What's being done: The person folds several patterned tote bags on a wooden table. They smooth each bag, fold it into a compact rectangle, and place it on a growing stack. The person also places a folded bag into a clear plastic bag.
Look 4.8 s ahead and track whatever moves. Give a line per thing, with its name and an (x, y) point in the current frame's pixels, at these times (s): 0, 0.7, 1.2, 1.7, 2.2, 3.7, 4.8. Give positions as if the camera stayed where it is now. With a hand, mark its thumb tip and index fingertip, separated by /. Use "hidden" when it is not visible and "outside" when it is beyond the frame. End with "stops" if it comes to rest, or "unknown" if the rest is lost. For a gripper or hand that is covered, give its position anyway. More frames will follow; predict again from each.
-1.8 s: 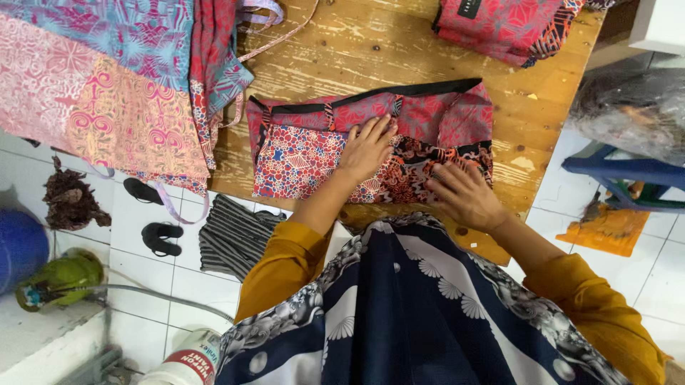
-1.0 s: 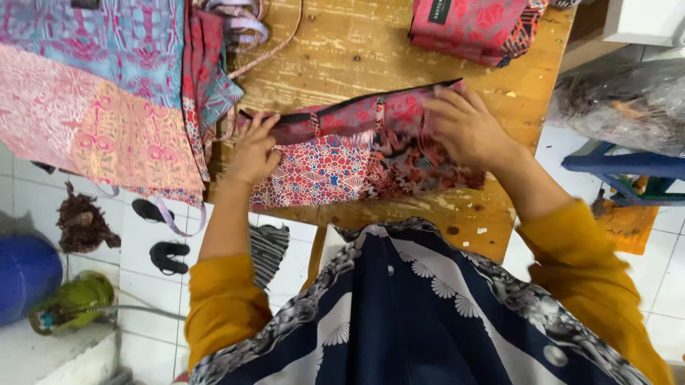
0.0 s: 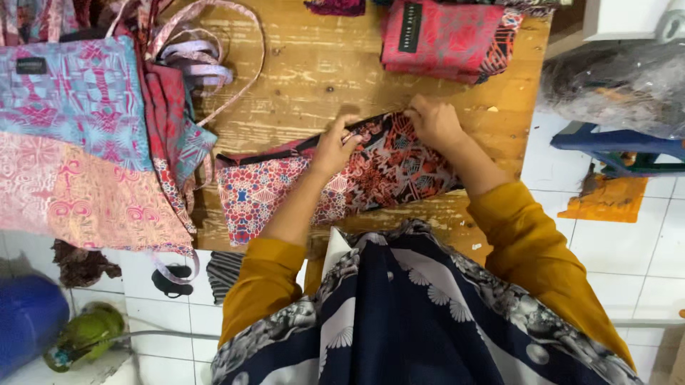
red patchwork tote bag: (342, 180) (339, 189) (345, 179) (335, 192) (318, 146) (311, 160) (320, 154)
left hand: (362, 145)/(359, 125) (277, 165)/(273, 162) (256, 176)/(258, 167) (251, 216)/(240, 203) (293, 242)/(278, 237) (294, 215)/(291, 209) (294, 199)/(287, 188)
right hand: (407, 117)/(414, 115) (404, 128)/(403, 107) (409, 134)/(397, 113) (376, 177)/(371, 151) (322, 232)/(303, 210) (357, 206)/(362, 193) (353, 199)/(358, 180)

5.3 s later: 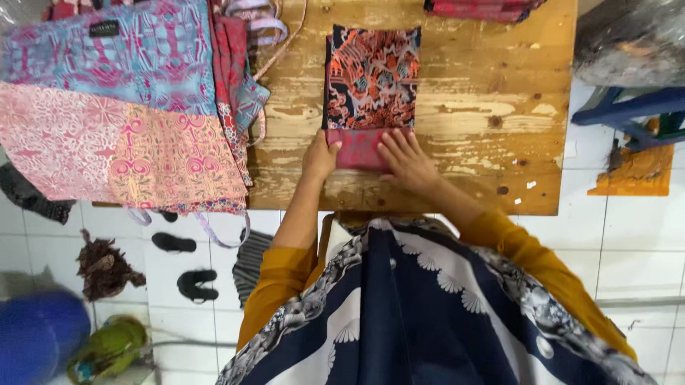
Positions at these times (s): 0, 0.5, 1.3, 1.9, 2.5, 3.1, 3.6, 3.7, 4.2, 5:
red patchwork tote bag: (371, 98) (367, 97) (369, 98) (369, 100) (375, 109) (376, 113) (379, 145) stops
left hand: (339, 142)/(326, 133) (342, 142)/(340, 130) (327, 120)/(310, 124) (370, 120)/(371, 98) (371, 148)/(381, 120) (389, 169)/(388, 133) (391, 172)/(375, 129) (385, 174)/(378, 135) (371, 163)/(360, 126) (370, 152)/(349, 123)
right hand: (381, 177)/(379, 144) (390, 143)/(387, 135) (404, 109)/(403, 85) (395, 86)/(394, 54) (397, 89)/(392, 73) (386, 78)/(391, 55) (396, 138)/(378, 116) (395, 134)/(377, 115) (405, 143)/(392, 131) (404, 124)/(394, 115)

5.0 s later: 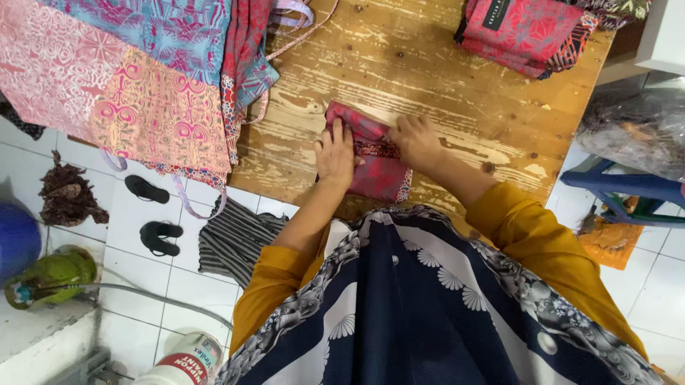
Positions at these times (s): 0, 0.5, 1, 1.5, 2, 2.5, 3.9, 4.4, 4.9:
red patchwork tote bag: (370, 154) (351, 166) (363, 168) (354, 169) (386, 160) (391, 178) (460, 131) (453, 138) (443, 124)
left hand: (359, 161)/(345, 127) (341, 170)/(342, 155) (331, 178)/(303, 158) (335, 183)/(333, 164) (350, 199)/(365, 192) (372, 197)/(363, 180) (455, 175)/(459, 129) (437, 146)/(439, 127) (418, 116)/(413, 89)
right hand: (400, 145)/(392, 133) (389, 199)/(371, 182) (384, 217)/(370, 198) (388, 192)/(381, 156) (419, 178)/(416, 149) (422, 160)/(409, 147) (508, 115)/(512, 101) (518, 109)/(531, 88) (509, 129)/(524, 101)

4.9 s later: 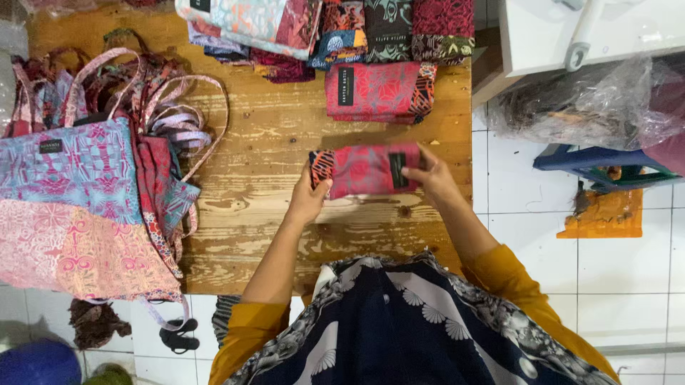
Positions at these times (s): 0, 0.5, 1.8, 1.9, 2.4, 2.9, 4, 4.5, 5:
red patchwork tote bag: (366, 171) (380, 88) (380, 78) (390, 61) stops
blue and pink patchwork tote bag: (75, 212) (75, 212) (75, 212) (75, 212) (79, 212) (96, 199) (161, 186) (335, 196) (318, 209)
left hand: (327, 181)/(317, 159) (333, 96)/(322, 80) (221, 193)/(211, 177) (178, 217)/(149, 208) (158, 253)/(156, 249) (90, 264)/(81, 267) (131, 259)/(135, 243) (237, 237)/(220, 218) (232, 250)/(213, 239)
right hand: (402, 171)/(411, 141) (420, 71)/(419, 64) (363, 122)/(364, 84) (328, 140)/(324, 110) (164, 189)/(178, 189) (171, 189)/(167, 183) (164, 144)/(160, 141) (437, 186)/(443, 187) (422, 181)/(436, 165)

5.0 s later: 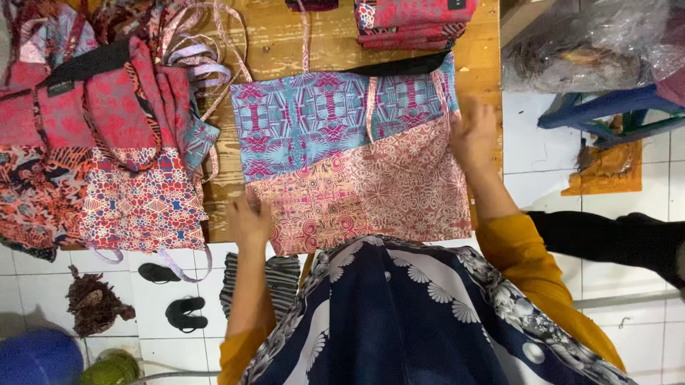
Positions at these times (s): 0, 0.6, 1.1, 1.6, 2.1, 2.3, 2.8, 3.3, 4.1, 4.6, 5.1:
red patchwork tote bag: (415, 11) (415, 11) (415, 11) (415, 11) (415, 11) (407, 6) (402, 25) outside outside outside hidden
blue and pink patchwork tote bag: (351, 158) (362, 144) (349, 151) (348, 156) (364, 150) (364, 150) (364, 150) (364, 150) (364, 150) (353, 155) (360, 157)
stack of folded red bags: (409, 37) (409, 37) (409, 37) (409, 37) (409, 37) (404, 39) (404, 55) outside outside outside outside
left hand: (267, 205)/(248, 193) outside (257, 119)/(258, 115) (298, 181)/(282, 164) (309, 98)/(293, 80) (339, 23)/(321, 27) (359, 32)/(357, 36) outside outside (296, 176)/(281, 159) (309, 194)/(295, 172)
right hand: (453, 119)/(466, 103) (416, 174)/(414, 169) (410, 172)/(409, 167) (395, 157)/(394, 131) (466, 5)/outside outside (445, 14)/(440, 12) outside outside (427, 157)/(438, 128) (403, 178)/(414, 152)

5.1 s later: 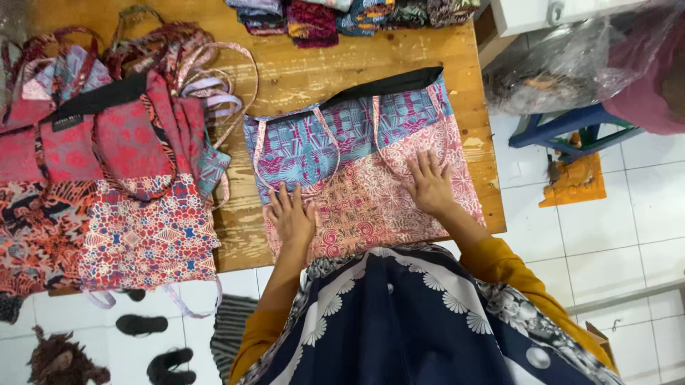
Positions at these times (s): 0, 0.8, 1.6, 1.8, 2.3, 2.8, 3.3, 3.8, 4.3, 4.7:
blue and pink patchwork tote bag: (359, 166) (352, 154) (361, 143) (369, 140) (366, 133) (371, 128) (380, 123) (373, 129) (374, 122) (379, 135)
left hand: (311, 203)/(297, 183) (302, 272)/(296, 240) (264, 164)/(271, 161) (266, 148)/(265, 148) (266, 146)/(258, 134) (267, 152)/(268, 145) (284, 167)/(276, 160) (259, 131)/(256, 129) (281, 120)/(273, 102) (289, 127)/(287, 113)
right hand: (402, 182)/(410, 157) (453, 243)/(431, 219) (466, 166)/(473, 151) (455, 111)/(463, 107) (436, 84)/(434, 71) (440, 81)/(435, 68) (454, 89)/(447, 78) (449, 71)/(453, 72) (434, 69)/(433, 55) (453, 86)/(455, 76)

